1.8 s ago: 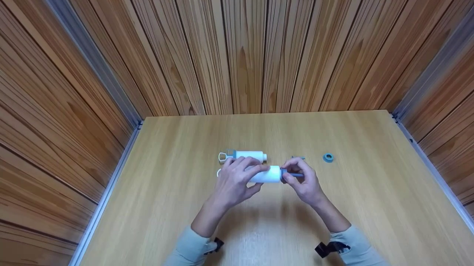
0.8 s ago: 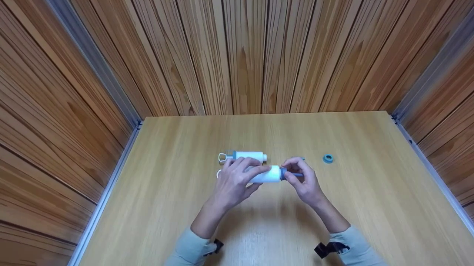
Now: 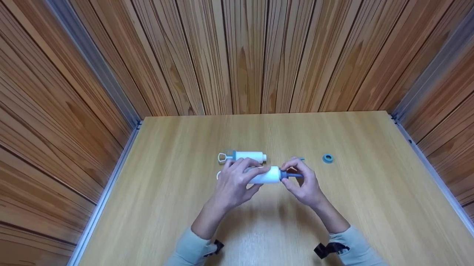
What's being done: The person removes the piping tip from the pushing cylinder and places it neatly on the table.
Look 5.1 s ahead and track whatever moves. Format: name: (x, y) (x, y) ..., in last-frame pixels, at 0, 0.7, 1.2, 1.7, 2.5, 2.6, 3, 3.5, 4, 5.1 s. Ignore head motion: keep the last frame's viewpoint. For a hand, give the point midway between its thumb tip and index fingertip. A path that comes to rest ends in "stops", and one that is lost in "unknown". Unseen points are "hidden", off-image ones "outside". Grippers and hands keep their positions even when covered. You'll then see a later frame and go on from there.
right hand: (285, 175) (288, 172) (287, 174) (289, 175) (288, 174) (289, 173) (289, 173) (289, 172) (288, 174) (295, 174)

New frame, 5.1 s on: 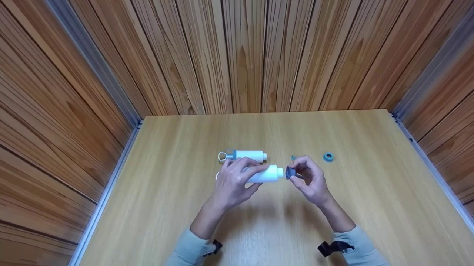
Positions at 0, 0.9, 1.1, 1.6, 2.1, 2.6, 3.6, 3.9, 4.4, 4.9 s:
left hand: (269, 176) (266, 175) (264, 174) (261, 177) (261, 178) (260, 176) (262, 170) (260, 166) (262, 168) (267, 170)

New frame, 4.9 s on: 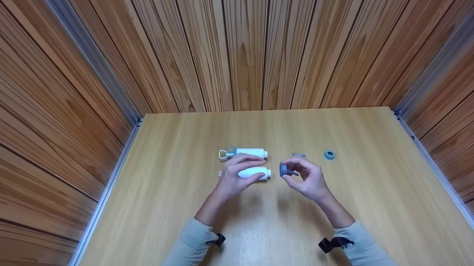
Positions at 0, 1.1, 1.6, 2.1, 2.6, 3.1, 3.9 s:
dark blue long piping tip: (293, 173) (284, 173) (284, 174) (276, 170) (276, 170) (276, 171) (268, 174)
dark blue coupler ring: (284, 170) (275, 171) (275, 171) (268, 169) (268, 169) (270, 172) (272, 173)
right hand: (287, 171) (278, 173) (278, 173) (283, 171) (284, 173) stops

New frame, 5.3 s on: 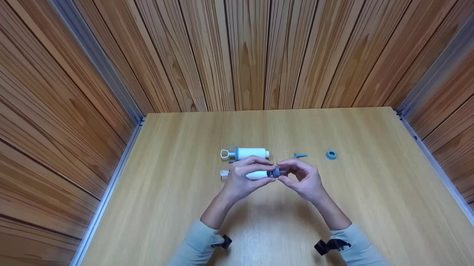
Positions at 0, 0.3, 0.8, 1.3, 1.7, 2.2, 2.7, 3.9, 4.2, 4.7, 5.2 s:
dark blue long piping tip: (276, 173) (276, 173) (272, 172) (272, 171) (273, 170) (275, 170) (286, 170) (308, 171) (309, 173) stops
dark blue coupler ring: (276, 172) (277, 173) (279, 169) (279, 169) (285, 168) (300, 165) (312, 166) (336, 167) stops
left hand: (278, 174) (278, 175) (275, 172) (273, 172) (272, 170) (274, 171) (285, 171) (308, 172) (310, 172) stops
right hand: (283, 172) (282, 173) (285, 171) (285, 171) (291, 169) (306, 168) (318, 168) (341, 170) (343, 170) stops

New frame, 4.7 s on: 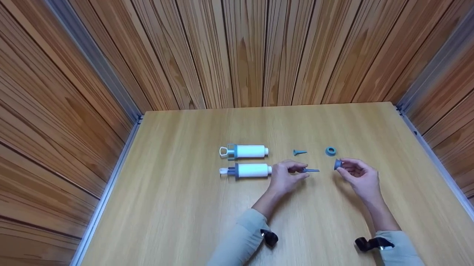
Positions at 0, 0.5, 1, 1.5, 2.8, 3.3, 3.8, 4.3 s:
left hand: (311, 170) (312, 171) (307, 170) (306, 171) (307, 168) (309, 163) (299, 165) (277, 166)

